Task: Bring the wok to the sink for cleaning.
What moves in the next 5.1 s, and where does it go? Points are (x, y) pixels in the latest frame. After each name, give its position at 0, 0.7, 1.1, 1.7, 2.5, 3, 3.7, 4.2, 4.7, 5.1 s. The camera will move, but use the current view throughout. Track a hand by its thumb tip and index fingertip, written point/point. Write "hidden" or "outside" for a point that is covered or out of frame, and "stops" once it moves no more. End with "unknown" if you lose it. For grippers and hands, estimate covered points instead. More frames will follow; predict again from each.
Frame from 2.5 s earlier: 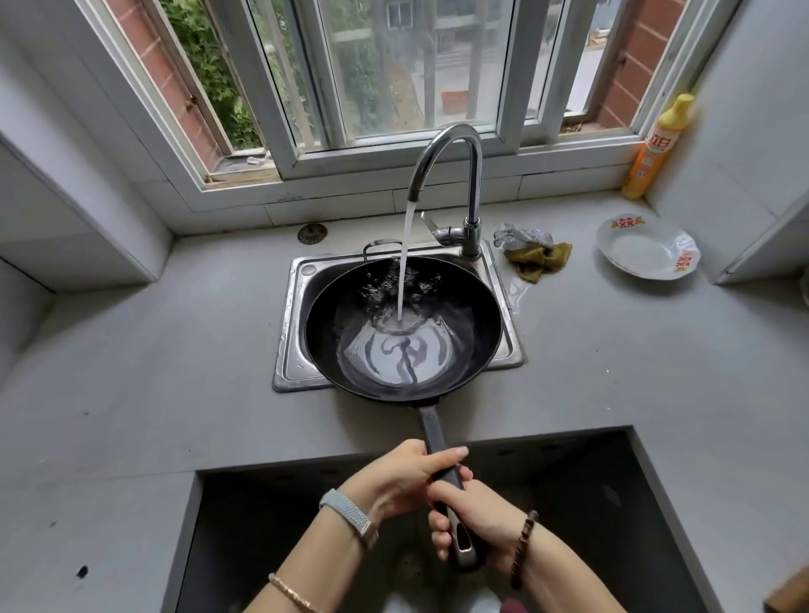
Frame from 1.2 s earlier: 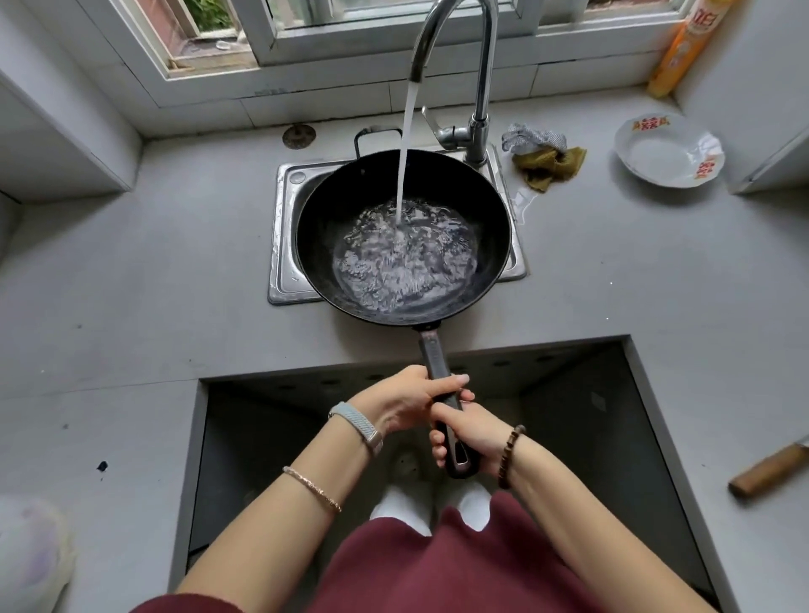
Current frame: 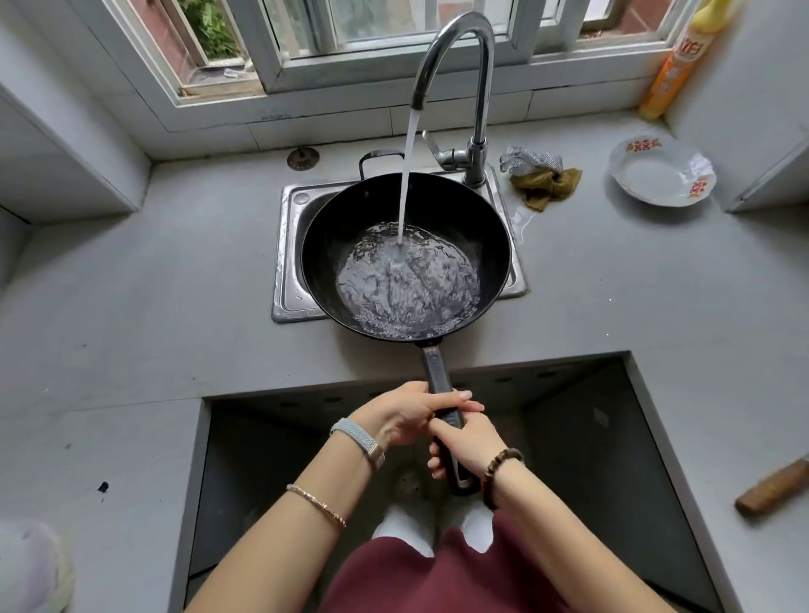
black wok: (406, 258) (402, 251) (364, 242) (302, 206) (248, 111) (263, 115) (249, 105) (248, 138) (252, 161) (234, 172)
left hand: (469, 399)/(473, 410) (462, 337)/(457, 344) (428, 328)/(428, 333) (379, 315)/(393, 333) (323, 278)/(319, 309) (334, 279)/(323, 306) (318, 285)/(310, 311) (323, 291)/(313, 319) (315, 298)/(309, 325) (317, 295)/(325, 321)
right hand: (428, 423)/(428, 424) (430, 378)/(435, 366) (402, 366)/(415, 360) (349, 344)/(377, 337) (308, 304)/(334, 344) (317, 302)/(345, 347) (310, 317)/(344, 362) (309, 328)/(347, 371) (301, 327)/(328, 360) (283, 357)/(285, 331)

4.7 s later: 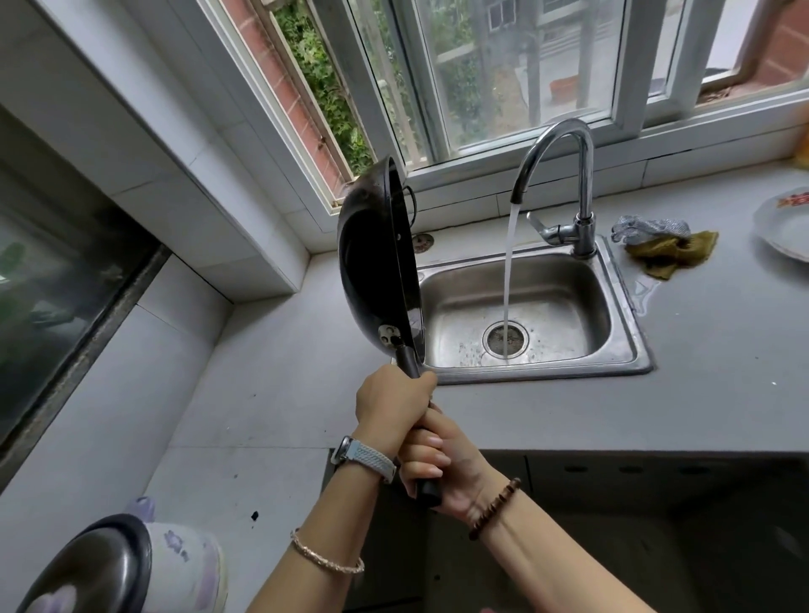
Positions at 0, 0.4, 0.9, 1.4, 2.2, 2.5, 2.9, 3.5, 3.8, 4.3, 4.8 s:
black wok: (379, 259) (365, 268) (313, 303) (322, 304) stops
chrome faucet lever: (538, 226) (538, 226) (538, 226) (538, 226) (538, 226) (538, 226) (538, 226) (538, 226) (537, 222) (542, 216) (549, 209)
left hand: (422, 372)/(417, 395) (425, 369)/(430, 393) (376, 353)/(370, 376) (364, 355)/(356, 369) (349, 380)/(356, 394) (346, 387)/(348, 393) (321, 330)/(315, 315) (454, 227)/(454, 213) (462, 225)/(464, 213) (451, 231)/(451, 221) (437, 241)/(437, 230)
right hand: (409, 399)/(430, 430) (394, 422)/(397, 400) (356, 406)/(355, 400) (341, 397)/(342, 384) (327, 423)/(323, 425) (330, 416)/(336, 416) (384, 317)/(386, 303) (576, 224)/(573, 211) (548, 239)/(540, 222) (543, 231)/(529, 223) (553, 226)/(545, 206)

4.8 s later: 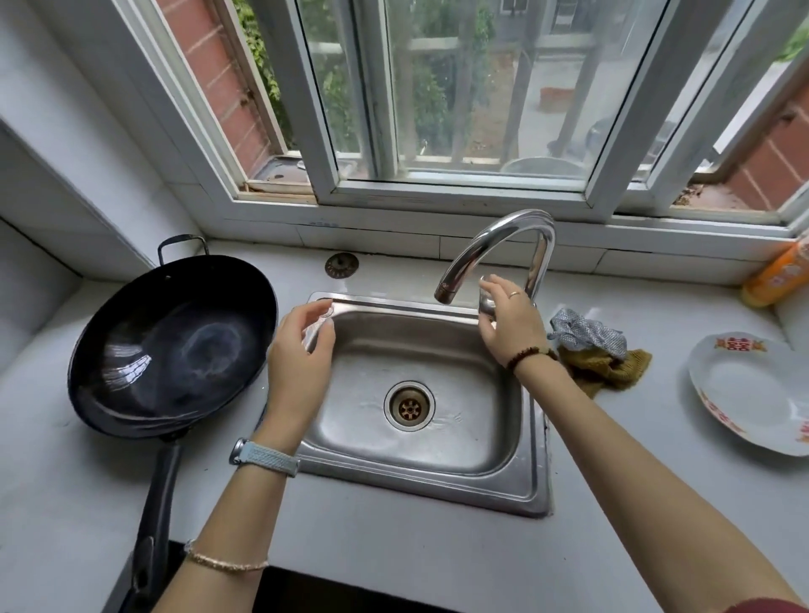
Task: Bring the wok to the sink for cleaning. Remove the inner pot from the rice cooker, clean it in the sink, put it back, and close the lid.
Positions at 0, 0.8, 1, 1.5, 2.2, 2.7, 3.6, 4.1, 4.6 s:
steel rice cooker lid with purple knob: outside outside outside outside outside outside (81, 514) (77, 523) (77, 523)
left hand: (326, 321)/(331, 304) outside outside outside outside outside outside outside outside
right hand: (485, 316)/(483, 286) (2, 530)/(17, 458) outside outside outside outside (18, 531)/(41, 509) outside outside

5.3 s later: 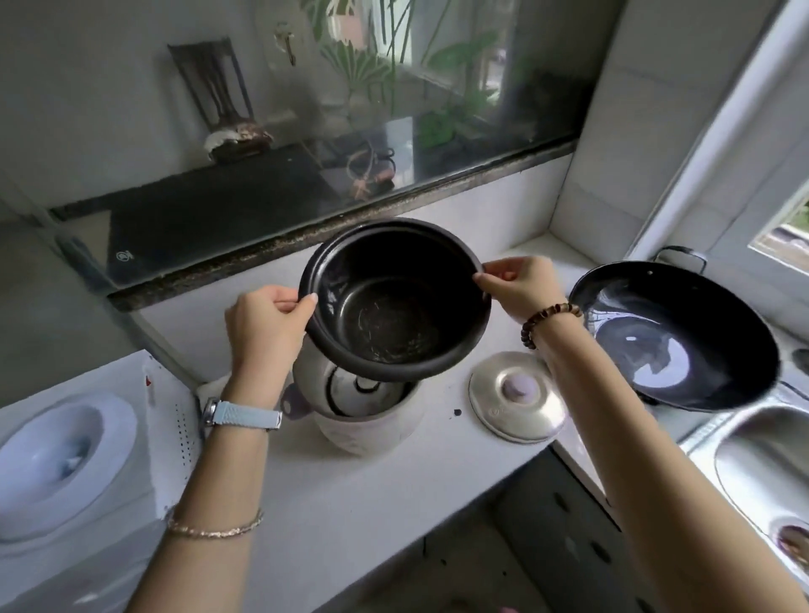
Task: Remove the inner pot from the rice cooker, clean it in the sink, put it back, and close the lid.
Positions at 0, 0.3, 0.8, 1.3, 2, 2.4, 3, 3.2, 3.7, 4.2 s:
dark rice cooker inner pot: (396, 300) (543, 330) outside outside outside outside stops
left hand: (311, 291)/(301, 295) (458, 303)/(444, 306) (789, 415)/(785, 425) outside (781, 504)/(782, 493) outside outside outside outside outside
right hand: (475, 274)/(479, 273) (646, 326)/(656, 337) outside outside outside outside outside outside outside outside

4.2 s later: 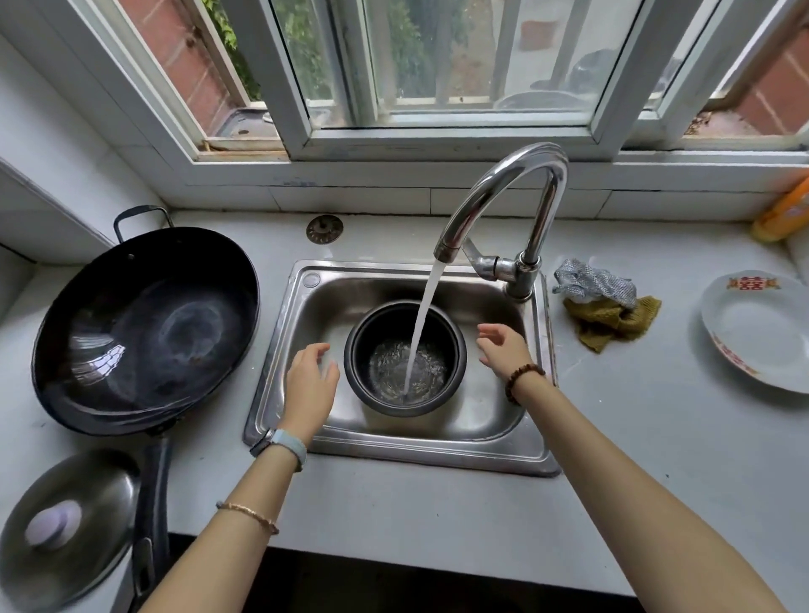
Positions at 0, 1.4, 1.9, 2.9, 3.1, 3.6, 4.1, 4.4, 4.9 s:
dark rice cooker inner pot: (404, 358) (395, 344) (410, 359) (396, 367) (395, 351) (406, 369) (410, 358) (395, 372) (341, 371)
left hand: (331, 364)/(328, 347) (337, 343)/(329, 317) (346, 369)/(349, 352) (334, 354)/(326, 331) (328, 363)/(322, 336) (341, 358)/(331, 338) (347, 376)/(344, 361) (331, 353)/(323, 342) (312, 315)/(304, 304)
right hand: (478, 343)/(476, 331) (454, 374)/(462, 359) (473, 358)/(480, 345) (457, 399)/(463, 383) (451, 381)/(470, 361) (469, 401)/(476, 391) (465, 360)/(480, 343) (456, 394)/(465, 378) (398, 425)/(394, 411)

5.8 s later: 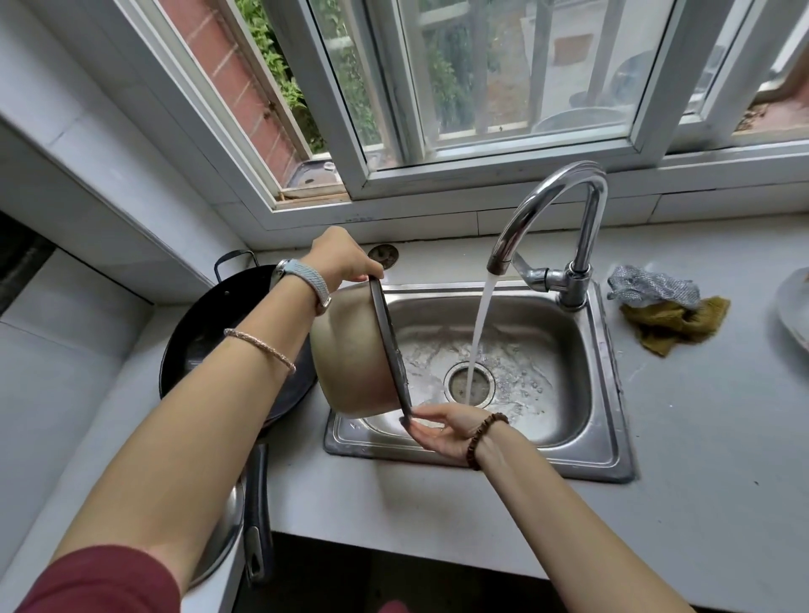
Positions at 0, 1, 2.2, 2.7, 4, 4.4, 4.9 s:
dark rice cooker inner pot: (364, 350) (339, 347) (485, 408) (521, 386) (439, 307) (428, 355) (416, 374)
left hand: (384, 274)/(370, 270) (337, 267)/(329, 256) (416, 367)/(414, 370) (451, 373)/(453, 366) (384, 308)/(376, 292) (383, 325)/(374, 311) (376, 333)/(368, 322)
right hand: (407, 420)/(404, 414) (389, 417)/(377, 407) (567, 394)/(565, 395) (591, 387)/(607, 376) (500, 337)/(509, 322) (503, 380)/(488, 384) (477, 405)/(479, 408)

